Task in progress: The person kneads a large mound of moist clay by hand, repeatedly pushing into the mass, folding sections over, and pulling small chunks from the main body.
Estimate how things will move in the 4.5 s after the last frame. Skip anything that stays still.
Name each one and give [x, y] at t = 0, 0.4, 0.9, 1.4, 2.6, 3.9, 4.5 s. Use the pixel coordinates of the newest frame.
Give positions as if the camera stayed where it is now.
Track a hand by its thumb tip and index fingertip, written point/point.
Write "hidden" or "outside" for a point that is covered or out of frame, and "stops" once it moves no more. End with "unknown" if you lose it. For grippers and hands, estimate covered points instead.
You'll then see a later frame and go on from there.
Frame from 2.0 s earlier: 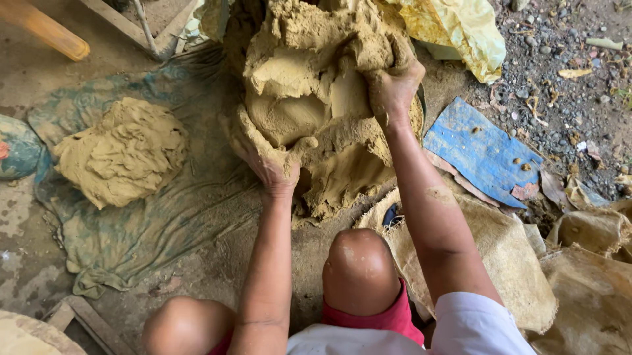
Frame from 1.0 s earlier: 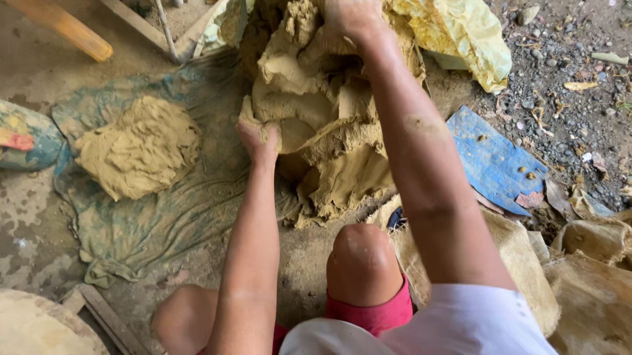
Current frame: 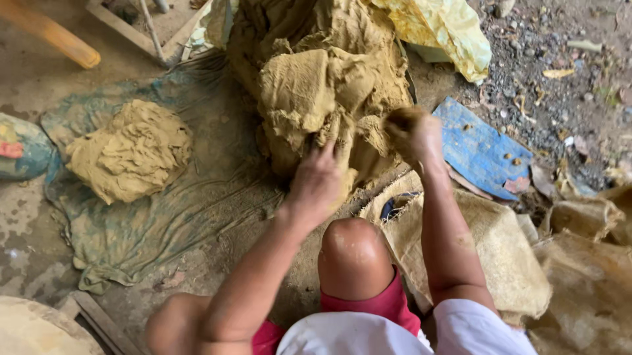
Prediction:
large lump of moist clay: [318, 94] [316, 96] [321, 49] [319, 78] [324, 101] [302, 80] [300, 79]
left hand: [331, 160]/[344, 122] [311, 152]/[276, 76] [292, 75]/[290, 81] [315, 115]/[273, 68] [324, 156]/[273, 100] [297, 87]/[274, 73] [304, 87]/[274, 68]
right hand: [385, 126]/[387, 112] [335, 133]/[375, 63] [376, 53]/[371, 32] [340, 99]/[376, 43] [343, 138]/[368, 52] [329, 127]/[315, 103] [307, 115]/[297, 100]

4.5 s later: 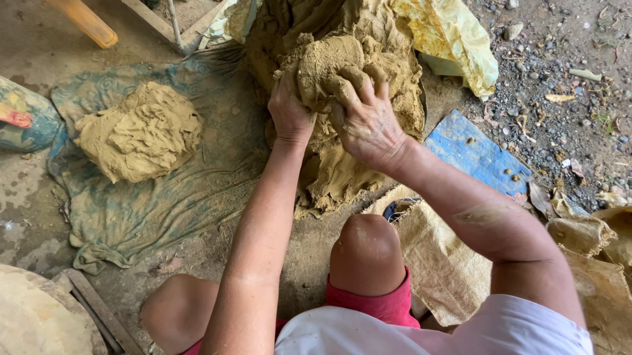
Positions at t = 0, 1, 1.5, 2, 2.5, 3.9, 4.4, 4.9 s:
large lump of moist clay: [326, 71] [325, 73] [324, 69] [324, 70] [325, 74] [336, 80] [336, 99] [338, 75]
left hand: [326, 80]/[299, 59] [319, 86]/[296, 63] [317, 83]/[293, 59] [322, 81]/[294, 58] [315, 86]/[291, 60] [327, 109]/[303, 55] [318, 131]/[286, 39] [321, 89]/[308, 54]
right hand: [332, 105]/[323, 89] [477, 118]/[487, 113] [510, 104]/[504, 108] [329, 136]/[321, 129] [415, 137]/[418, 128] [355, 92]/[377, 50] [356, 147]/[380, 82] [352, 97]/[371, 46]

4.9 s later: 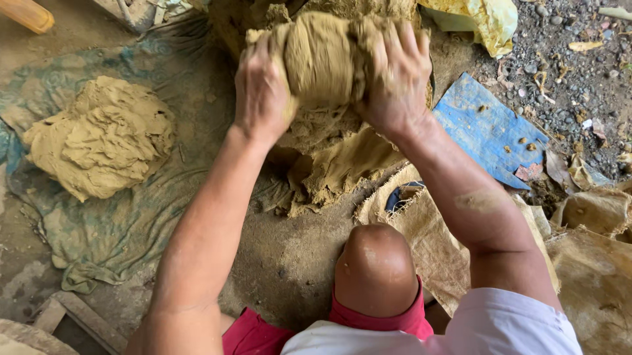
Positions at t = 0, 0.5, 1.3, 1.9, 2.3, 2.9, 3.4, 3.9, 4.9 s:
large lump of moist clay: [324, 61] [319, 101] [321, 31] [327, 75] [315, 28] [342, 79] [334, 62] [340, 70] [314, 53]
left hand: [304, 78]/[282, 35] [301, 114]/[271, 25] [290, 61]/outside [295, 62]/[304, 40] [285, 46]/outside [292, 64]/[304, 35] [328, 69]/outside [315, 43]/[324, 25] [274, 76]/[243, 53]
right hand: [343, 88]/[364, 22] [351, 148]/[376, 71] [353, 62]/[352, 13] [351, 114]/[341, 48] unknown

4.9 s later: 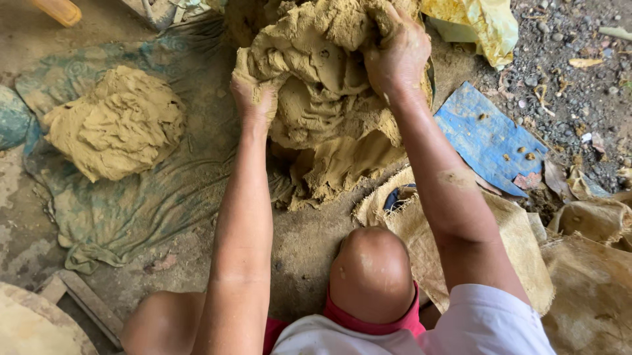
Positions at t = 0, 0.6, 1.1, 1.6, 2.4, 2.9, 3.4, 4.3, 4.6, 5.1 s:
large lump of moist clay: [318, 49] [365, 49] [333, 47] [325, 86] [334, 111] [324, 122] [323, 122] [314, 123] [313, 126] [326, 118]
left hand: [280, 71]/[252, 49] [325, 37]/[343, 15] [299, 16]/outside [311, 135]/[293, 90] [320, 161]/[318, 131] [314, 178]/[291, 122] [309, 165]/[293, 124] [291, 155]/[265, 115] [316, 172]/[255, 117] [311, 166]/[267, 117]
right hand: [371, 40]/[376, 12] [374, 131]/[415, 95] [378, 59]/outside [342, 158]/[362, 71] [379, 136]/[379, 114] [345, 150]/[336, 107] [343, 158]/[337, 115] [322, 131]/[307, 125] [318, 134]/[316, 126] [321, 159]/[315, 147]

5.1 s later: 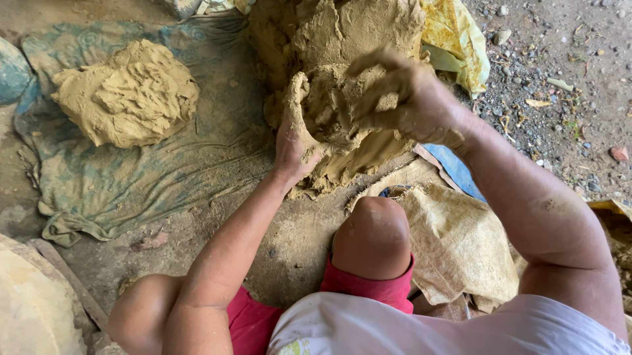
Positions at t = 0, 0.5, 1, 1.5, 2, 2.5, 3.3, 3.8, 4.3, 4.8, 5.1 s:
left hand: [325, 148]/[299, 94] [330, 133]/[296, 87] [325, 131]/[311, 82] [315, 117]/[337, 101] [334, 143]/[305, 84] [318, 136]/[305, 92] [325, 133]/[305, 91] [325, 126]/[307, 87] [288, 117]/[292, 92] [329, 155]/[313, 89] [347, 120]/[317, 70]
right hand: [360, 118]/[357, 107] [342, 137]/[335, 123] [472, 91]/[473, 81] [381, 95]/[376, 92] [500, 105]/[489, 81] [338, 116]/[340, 110] [346, 159]/[344, 156] [475, 98]/[477, 92] [355, 150]/[348, 112] [376, 148]/[398, 85] [352, 135]/[378, 65]

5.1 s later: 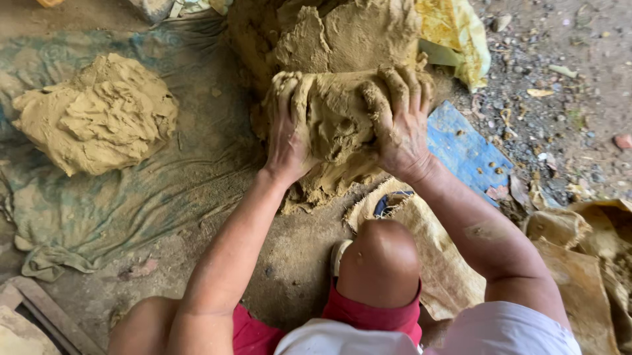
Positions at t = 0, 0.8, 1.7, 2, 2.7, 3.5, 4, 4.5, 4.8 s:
large lump of moist clay: [344, 113] [358, 112] [353, 95] [355, 105] [344, 50] [339, 40] [348, 58] stops
left hand: [340, 138]/[303, 91] [343, 155]/[309, 82] [344, 120]/[310, 55] [308, 111]/[320, 71] [315, 78]/[300, 20] [314, 55]/[306, 25] [287, 30]/[291, 21] [291, 32]/[301, 44] [292, 33]/[304, 36]
right hand: [346, 157]/[372, 82] [371, 172]/[392, 87] [367, 139]/[401, 65] [355, 163]/[389, 77] [376, 84]/[394, 9] [359, 13]/outside [312, 85]/[335, 55] [315, 116]/[336, 88] [325, 85]/[344, 44]

